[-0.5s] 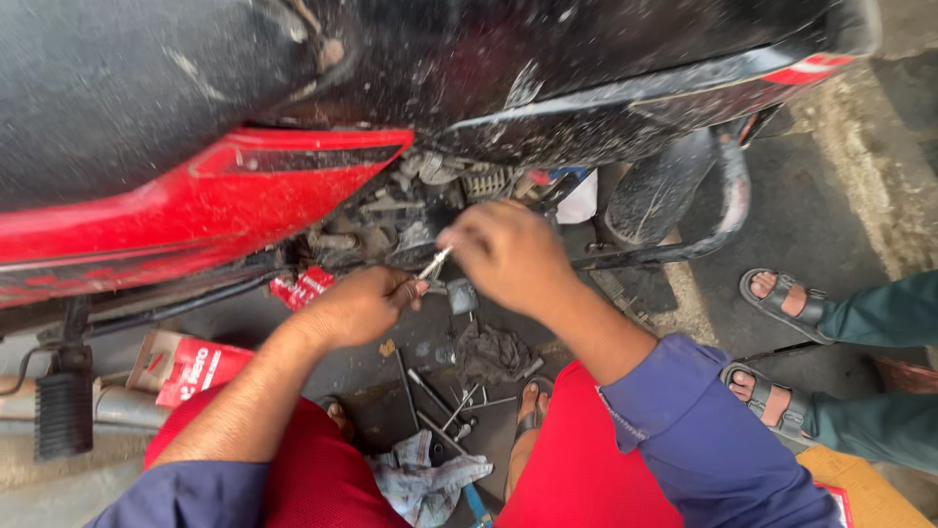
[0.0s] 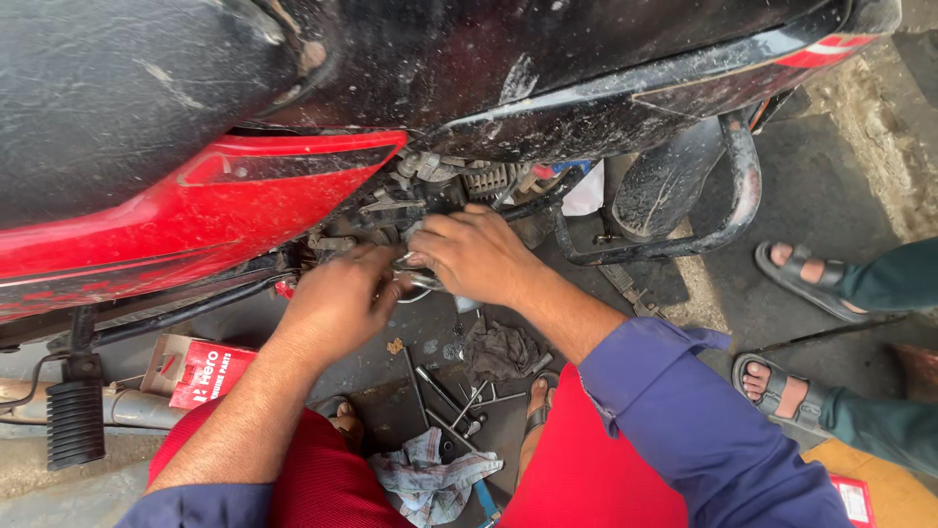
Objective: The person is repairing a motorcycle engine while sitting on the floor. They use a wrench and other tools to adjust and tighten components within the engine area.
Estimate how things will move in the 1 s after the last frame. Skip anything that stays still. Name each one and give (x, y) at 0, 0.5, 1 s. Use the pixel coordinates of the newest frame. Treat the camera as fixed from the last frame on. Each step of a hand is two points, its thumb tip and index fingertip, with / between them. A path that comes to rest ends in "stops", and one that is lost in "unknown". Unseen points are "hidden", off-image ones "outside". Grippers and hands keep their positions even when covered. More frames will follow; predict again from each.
small silver metal tool: (407, 274) (417, 279) (423, 291)
left hand: (408, 283)/(396, 253) (414, 294)/(404, 272) (409, 292)/(427, 293)
right hand: (423, 261)/(419, 250) (445, 272)/(433, 262) (451, 284)/(444, 273)

